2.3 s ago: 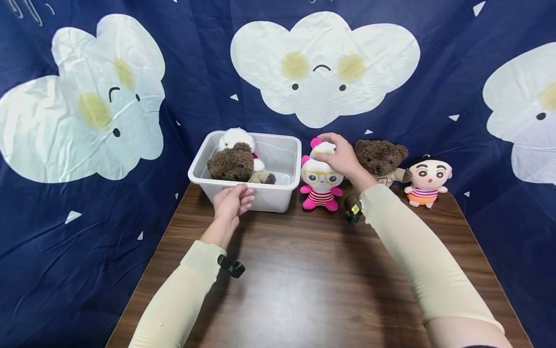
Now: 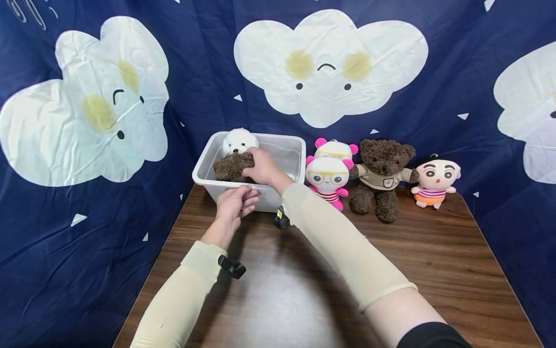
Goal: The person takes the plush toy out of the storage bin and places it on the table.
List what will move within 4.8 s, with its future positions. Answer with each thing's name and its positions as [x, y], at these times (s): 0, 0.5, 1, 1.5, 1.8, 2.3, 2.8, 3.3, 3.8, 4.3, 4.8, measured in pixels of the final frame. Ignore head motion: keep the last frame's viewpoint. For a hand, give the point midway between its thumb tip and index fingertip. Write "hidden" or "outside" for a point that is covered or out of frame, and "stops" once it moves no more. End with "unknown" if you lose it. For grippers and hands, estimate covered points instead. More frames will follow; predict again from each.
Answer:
brown teddy bear in beige shirt: [237, 169] [241, 169] [245, 166] [257, 163] [267, 155] [278, 135] [319, 132] [372, 157] [394, 187] [390, 204] [385, 205]
right hand: [236, 161] [240, 158] [241, 152] [257, 143] [270, 133] [294, 107] [342, 101] [399, 128] [420, 162] [408, 178] [402, 181]

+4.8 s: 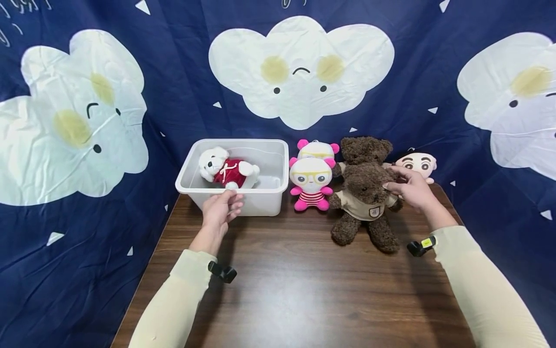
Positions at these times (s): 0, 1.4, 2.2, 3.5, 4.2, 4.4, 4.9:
right hand: [380, 176] [381, 161] [286, 141] [223, 173] [227, 175] stops

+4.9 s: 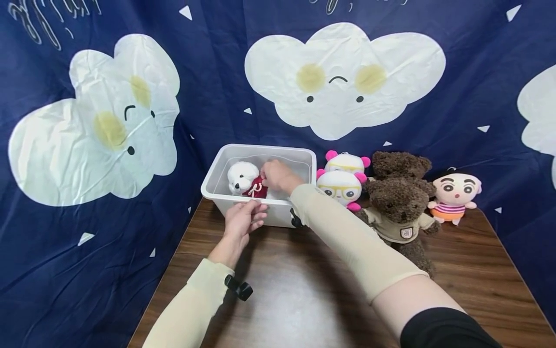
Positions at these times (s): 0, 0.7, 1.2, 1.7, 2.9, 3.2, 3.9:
white plush dog in red shirt: [249, 182] [256, 174] [265, 158] [279, 149] [373, 140] [396, 143] [447, 147]
right hand: [257, 182] [262, 172] [273, 155] [291, 150] [386, 144] [410, 147] [462, 155]

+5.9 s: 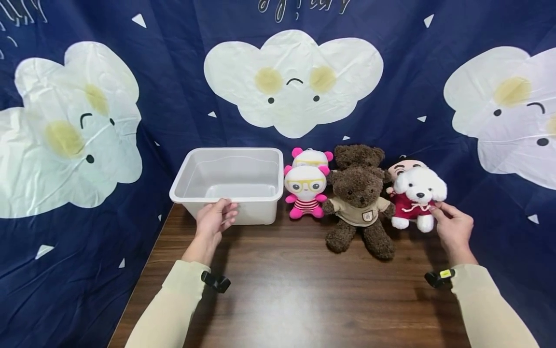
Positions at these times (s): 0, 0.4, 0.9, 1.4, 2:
white plush dog in red shirt: [417, 199] [415, 207] [416, 215] stops
right hand: [427, 205] [425, 212] [424, 221] [424, 222] [427, 225]

